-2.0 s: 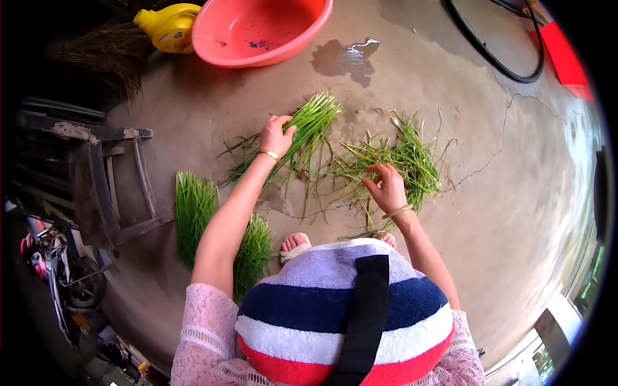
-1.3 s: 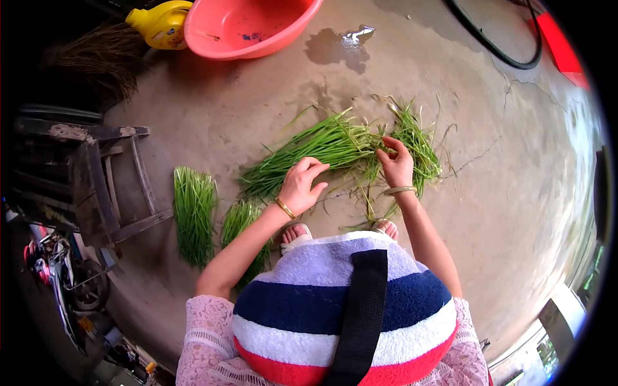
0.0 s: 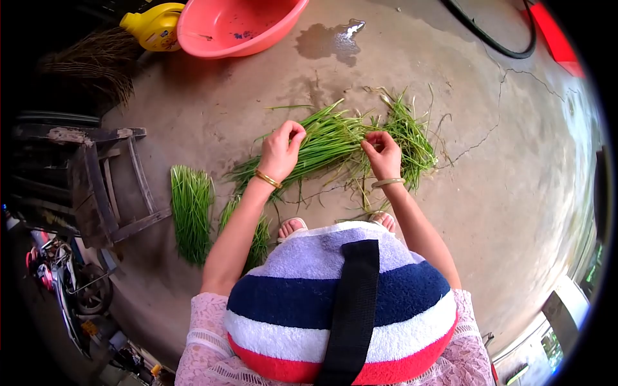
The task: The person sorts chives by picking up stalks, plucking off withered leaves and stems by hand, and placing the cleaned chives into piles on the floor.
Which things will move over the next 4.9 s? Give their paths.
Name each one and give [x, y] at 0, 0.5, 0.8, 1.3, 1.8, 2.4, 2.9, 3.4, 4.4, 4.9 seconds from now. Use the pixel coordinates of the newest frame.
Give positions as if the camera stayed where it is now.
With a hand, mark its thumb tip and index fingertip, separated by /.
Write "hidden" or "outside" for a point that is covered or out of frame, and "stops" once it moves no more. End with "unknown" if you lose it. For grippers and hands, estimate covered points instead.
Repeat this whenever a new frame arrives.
small handful of chive stalks: [288, 147] [302, 152] [303, 153] [313, 153] [314, 150] [322, 150] [305, 152] [320, 155] [316, 159] [312, 159]
left hand: [301, 134]/[298, 132] [309, 135]/[305, 134] [310, 134]/[308, 135] [319, 163]/[324, 150] [304, 147]/[303, 135] [324, 149]/[323, 144] [320, 143]/[315, 139] [326, 152]/[325, 146] [324, 155]/[322, 149] [325, 159]/[322, 149]
right hand: [364, 143]/[368, 138] [322, 139]/[327, 129] [323, 144]/[328, 142] [330, 145]/[328, 142] [346, 143]/[339, 140] [354, 147]/[355, 144] [348, 144]/[348, 146] [336, 145]/[338, 151] [333, 145]/[336, 148] [333, 152]/[336, 151]

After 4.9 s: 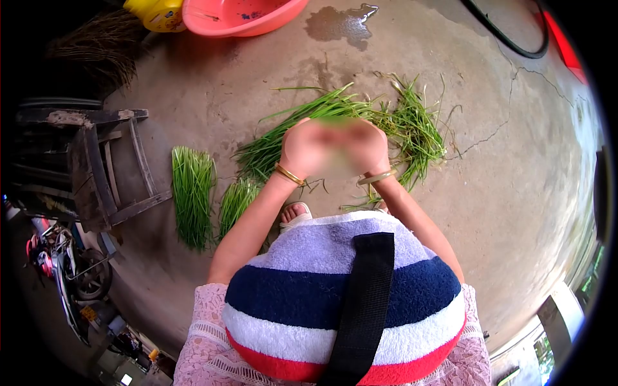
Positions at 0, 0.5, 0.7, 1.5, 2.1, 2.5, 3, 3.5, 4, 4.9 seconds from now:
small handful of chive stalks: [319, 141] [315, 140] [298, 140] [202, 123] [281, 141] [315, 148] [315, 150] [278, 135] [269, 130] [307, 139]
left hand: [333, 141]/[330, 131] [324, 134]/[324, 127] [293, 114]/[296, 109] [210, 98]/[223, 99] [307, 128]/[309, 124] [347, 146]/[344, 136] [340, 147]/[338, 142] [299, 123]/[296, 122] [286, 112]/[284, 112] [324, 135]/[324, 131]
right hand: [342, 134]/[345, 134] [336, 137]/[338, 141] [339, 144]/[341, 147] [400, 142]/[405, 140] [387, 133]/[387, 133] [411, 123]/[409, 124] [363, 140]/[370, 134] [361, 130]/[366, 120] [350, 140]/[353, 139] [334, 126]/[335, 127]

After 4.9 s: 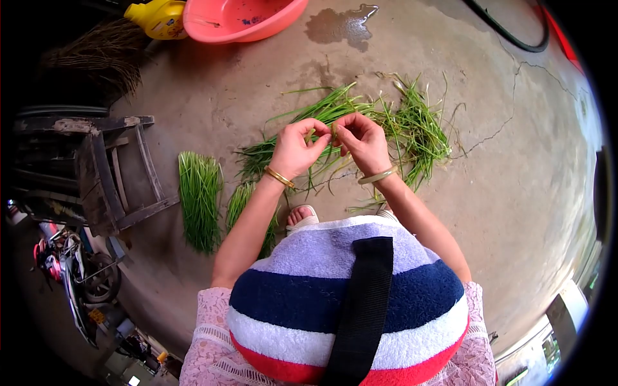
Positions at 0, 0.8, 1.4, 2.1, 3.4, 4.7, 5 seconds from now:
small handful of chive stalks: [309, 142] [312, 141] [295, 143] [313, 142] [299, 140] [255, 133] [286, 142]
left hand: [327, 138]/[326, 134] [331, 136]/[328, 134] [312, 131]/[308, 132] [333, 141]/[328, 139] [320, 132]/[315, 133] [266, 105]/[266, 109] [309, 120]/[312, 121]
right hand: [336, 128]/[336, 129] [342, 132]/[348, 115] [379, 102]/[387, 89] [349, 119]/[358, 102] [347, 113]/[349, 106] [373, 144]/[375, 139] [376, 138]/[377, 134]

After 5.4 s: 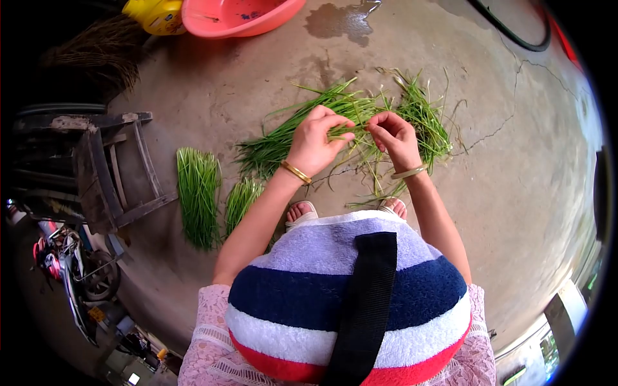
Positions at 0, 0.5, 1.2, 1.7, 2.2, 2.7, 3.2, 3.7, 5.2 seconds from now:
small handful of chive stalks: [328, 133] [315, 137] [302, 127] [307, 131] [274, 117] [285, 119] [211, 116] [273, 130] [271, 119]
left hand: [348, 136]/[349, 124] [331, 133]/[329, 128] [332, 130]/[325, 125] [332, 133]/[327, 123] [299, 109]/[298, 105] [309, 113]/[309, 109] [192, 75]/[197, 66] [301, 112]/[301, 118] [298, 102]/[295, 97]
right hand: [371, 125]/[371, 126] [354, 135]/[359, 132] [343, 135]/[344, 119] [341, 133]/[345, 130] [372, 115]/[367, 106] [313, 127]/[315, 121] [330, 169]/[331, 166] [369, 132]/[373, 128] [378, 122]/[381, 103]

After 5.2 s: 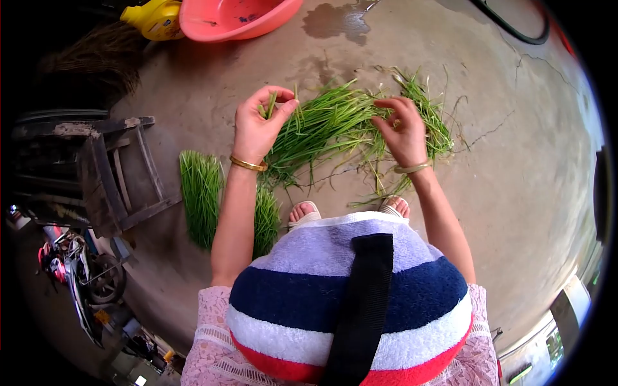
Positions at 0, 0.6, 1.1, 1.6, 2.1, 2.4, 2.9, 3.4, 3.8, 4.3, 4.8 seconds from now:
small handful of chive stalks: [269, 121] [210, 142] [220, 136] [289, 133] [197, 130] [259, 138] [303, 147] stops
left hand: [296, 103]/[292, 99] [147, 128]/[149, 108] [195, 99]/[205, 92] [293, 105]/[299, 105] [180, 101]/[187, 97] [278, 109]/[280, 114] [330, 139]/[328, 136] [335, 139]/[332, 133] [331, 135]/[327, 129] [328, 136]/[326, 133] [333, 133]/[332, 127]
right hand: [377, 121]/[379, 102] [351, 122]/[350, 117] [382, 114]/[381, 110] [313, 133]/[318, 126] [373, 161]/[376, 160] [372, 143]/[373, 140] [368, 143]/[368, 139] [356, 130]/[358, 123] [350, 132]/[354, 134] [356, 129]/[357, 131] [345, 150]/[348, 152]

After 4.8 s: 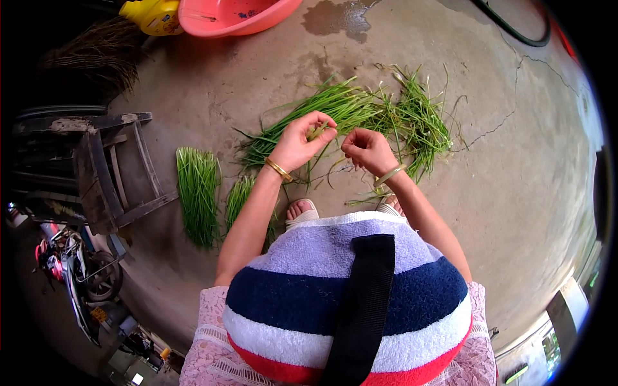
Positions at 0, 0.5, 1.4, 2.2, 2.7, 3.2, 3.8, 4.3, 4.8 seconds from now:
small handful of chive stalks: [304, 140] [290, 134] [307, 142] [296, 137] [275, 128] [254, 132] [307, 134] stops
left hand: [332, 130]/[331, 124] [313, 116]/[316, 108] [333, 139]/[327, 136] [320, 128]/[321, 124] [298, 105]/[298, 105] [269, 95]/[268, 94] [330, 128]/[325, 128] [330, 129]/[328, 130] unknown
right hand: [344, 147]/[347, 150] [343, 160]/[346, 160] [373, 108]/[370, 109] [355, 128]/[354, 130] [374, 112]/[365, 112] [367, 122]/[369, 121] [345, 111]/[342, 115] [341, 127]/[341, 128] [348, 125]/[353, 124]

